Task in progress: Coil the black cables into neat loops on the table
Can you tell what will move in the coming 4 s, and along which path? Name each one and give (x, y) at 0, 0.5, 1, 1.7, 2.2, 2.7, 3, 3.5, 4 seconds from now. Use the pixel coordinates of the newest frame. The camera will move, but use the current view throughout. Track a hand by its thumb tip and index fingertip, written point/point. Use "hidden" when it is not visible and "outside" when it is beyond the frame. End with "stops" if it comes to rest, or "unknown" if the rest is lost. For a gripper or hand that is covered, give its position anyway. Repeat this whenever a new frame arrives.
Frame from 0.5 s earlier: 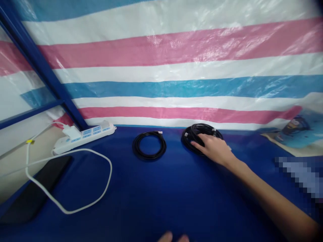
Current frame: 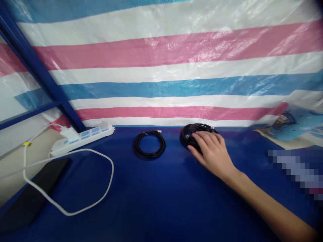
coiled black HDMI cable: (149, 144) (149, 144) (167, 145) (176, 159) (169, 157) (173, 162) (174, 158) (174, 153) (168, 157)
right hand: (189, 148)/(191, 137) (177, 169)/(170, 166) (184, 153)/(178, 149) (185, 153)/(180, 156) (188, 153)/(183, 145) (194, 150)/(193, 151) (197, 144)/(195, 140) (182, 179)/(178, 177) (180, 177)/(177, 174)

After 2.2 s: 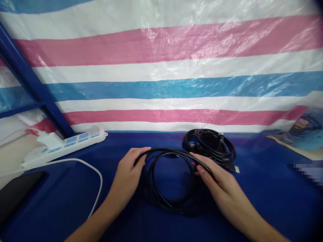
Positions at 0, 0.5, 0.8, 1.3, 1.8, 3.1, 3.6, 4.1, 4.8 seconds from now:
coiled black HDMI cable: (173, 179) (178, 186) (182, 180) (183, 176) (177, 182) (177, 172) (174, 178) (177, 163) (178, 166)
left hand: (145, 154)/(149, 148) (127, 150)/(126, 145) (135, 155)/(141, 147) (172, 229)/(174, 203) outside/(183, 211) (178, 186)/(176, 184) (162, 167)/(164, 192) (186, 199)/(191, 194) (154, 181)/(165, 170)
right hand: (197, 168)/(188, 156) (203, 163)/(201, 165) (207, 155)/(203, 149) (192, 211)/(184, 203) (189, 207)/(182, 199) (189, 194)/(176, 195) (205, 184)/(189, 197) (198, 164)/(190, 169) (192, 171)/(189, 181)

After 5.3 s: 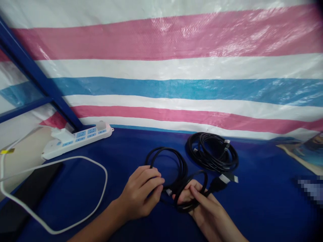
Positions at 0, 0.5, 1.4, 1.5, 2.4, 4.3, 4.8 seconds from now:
coiled black HDMI cable: (177, 178) (177, 181) (234, 207) (233, 215) hidden hidden hidden
left hand: (159, 184)/(165, 182) (182, 223)/(180, 181) unknown
right hand: (191, 184)/(187, 192) (193, 182)/(185, 180) (243, 153)/(209, 132) (246, 162)/(206, 134) unknown

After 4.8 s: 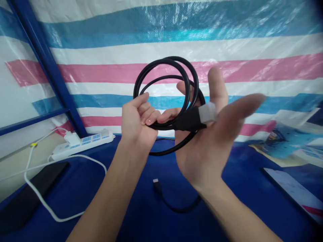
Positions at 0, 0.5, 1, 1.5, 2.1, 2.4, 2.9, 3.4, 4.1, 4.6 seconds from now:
coiled black HDMI cable: (169, 102) (164, 92) (175, 111) (177, 112) (207, 123) (189, 144) (174, 114) (192, 148) (192, 152) (187, 127)
left hand: (150, 95)/(136, 110) (146, 98)/(136, 116) (169, 98)/(156, 102) (169, 89)/(163, 95) (217, 127)/(235, 112) (224, 102)/(204, 134) (148, 49)/(152, 84) (186, 138)/(191, 118) (186, 128)/(193, 109) (181, 108)/(166, 112)

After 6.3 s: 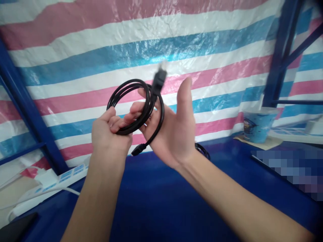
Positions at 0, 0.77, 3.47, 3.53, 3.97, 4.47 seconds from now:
coiled black HDMI cable: (135, 111) (142, 105) (141, 119) (144, 120) (143, 118) (142, 130)
left hand: (116, 111)/(109, 116) (129, 102)/(124, 97) (135, 106)/(119, 111) (136, 106)/(122, 110) (134, 105)/(117, 111) (141, 109)/(137, 109)
right hand: (171, 80)/(140, 92) (156, 95)/(156, 95) unknown

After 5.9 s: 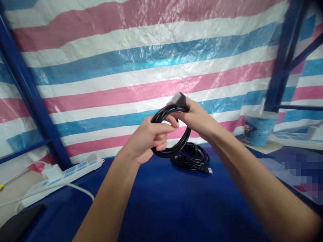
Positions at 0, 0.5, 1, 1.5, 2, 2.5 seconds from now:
coiled black HDMI cable: (171, 130) (171, 128) (167, 144) (165, 142) (188, 140) (191, 148)
left hand: (174, 127)/(174, 124) (166, 116)/(164, 106) (173, 136)/(178, 115) (163, 127)/(170, 111) (169, 129)/(165, 115) (168, 120)/(166, 116)
right hand: (170, 114)/(170, 105) (175, 106)/(162, 101) (166, 126)/(147, 102) (169, 122)/(158, 117) (176, 125)/(183, 127) (191, 144)/(194, 144)

